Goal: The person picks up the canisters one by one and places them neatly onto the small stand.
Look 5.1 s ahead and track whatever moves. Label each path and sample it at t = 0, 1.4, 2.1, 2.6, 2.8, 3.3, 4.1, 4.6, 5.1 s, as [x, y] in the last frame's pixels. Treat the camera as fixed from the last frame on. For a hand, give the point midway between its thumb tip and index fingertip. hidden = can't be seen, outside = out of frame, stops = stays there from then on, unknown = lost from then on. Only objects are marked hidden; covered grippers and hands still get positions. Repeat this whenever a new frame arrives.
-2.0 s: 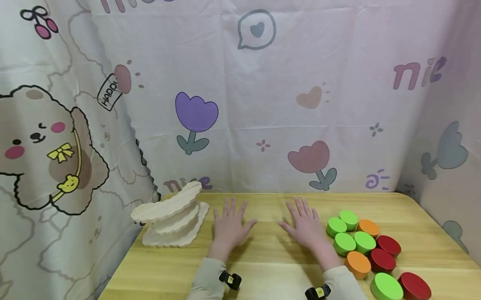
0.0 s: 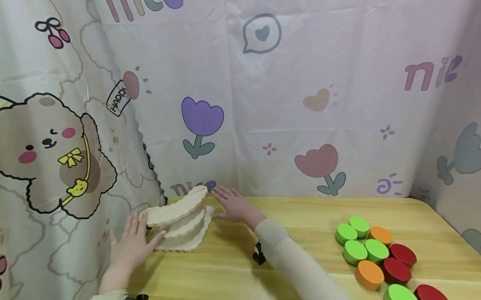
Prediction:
three-tier wooden stand: [180, 221] [186, 219] [202, 219] [212, 220] [217, 221] [232, 220] [256, 220] [271, 220] [281, 220]
left hand: [147, 222] [156, 221] [173, 217] [183, 216] [188, 215] [203, 213] unknown
right hand: [207, 205] [207, 205] [223, 205] [234, 207] [238, 207] [254, 208] [279, 211] [294, 212] [304, 211]

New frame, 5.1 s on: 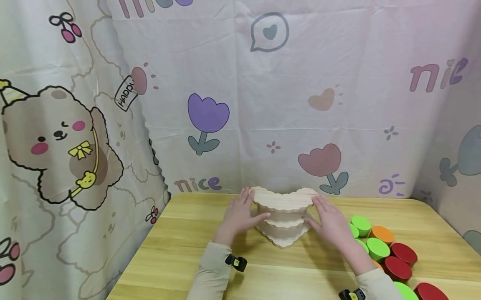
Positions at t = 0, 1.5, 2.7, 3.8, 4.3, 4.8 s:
green-lidded canister: [407, 292] [407, 292] [407, 292] [407, 292] [398, 289] [391, 287]
right hand: [307, 209] [326, 222] [380, 265] unknown

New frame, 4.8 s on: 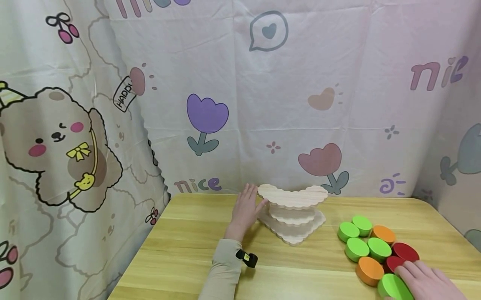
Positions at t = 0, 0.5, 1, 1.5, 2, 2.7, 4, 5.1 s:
green-lidded canister: [393, 287] [382, 276] [359, 264] [337, 253] [320, 243] [306, 224] [281, 195] [270, 184]
right hand: [386, 293] [375, 282] [353, 268] [331, 257] [315, 244] [300, 225] [276, 194] [265, 184]

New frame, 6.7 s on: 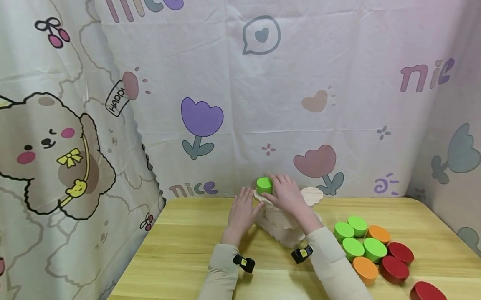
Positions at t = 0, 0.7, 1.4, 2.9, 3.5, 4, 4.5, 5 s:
orange-lidded canister: [365, 270] [365, 270] [365, 270] [365, 270] [363, 268] [362, 268] [355, 263] [339, 254]
right hand: [261, 185] [279, 204] [307, 226] [356, 268] [357, 272] [356, 273] [350, 271] [335, 261]

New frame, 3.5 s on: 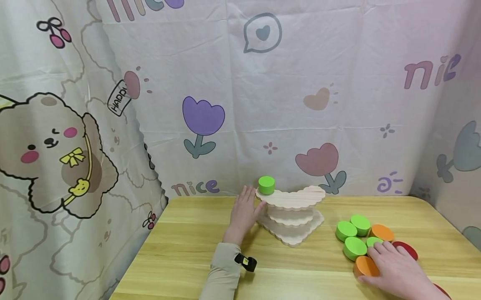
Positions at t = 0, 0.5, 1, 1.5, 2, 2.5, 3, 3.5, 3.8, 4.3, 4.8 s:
orange-lidded canister: [365, 268] [364, 267] [358, 263] [341, 254] [321, 240] [306, 224] [295, 210] [286, 196] [285, 193] [283, 190] [282, 188]
right hand: [360, 271] [358, 273] [352, 270] [337, 260] [317, 244] [302, 227] [291, 211] [282, 197] [280, 193] [279, 189] [278, 187]

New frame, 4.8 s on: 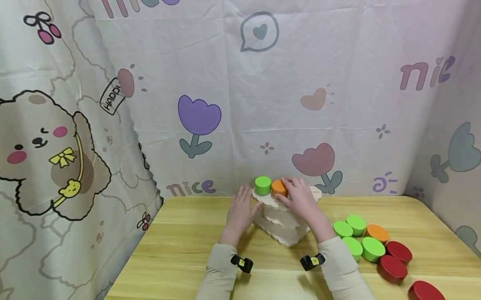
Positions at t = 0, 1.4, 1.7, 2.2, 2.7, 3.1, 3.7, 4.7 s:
green-lidded canister: [353, 247] [353, 247] [353, 247] [353, 247] [351, 249] [350, 250] [343, 249] [311, 220]
right hand: [275, 188] [309, 209] [327, 225] [345, 242] [348, 251] [348, 253] [340, 251] [311, 223]

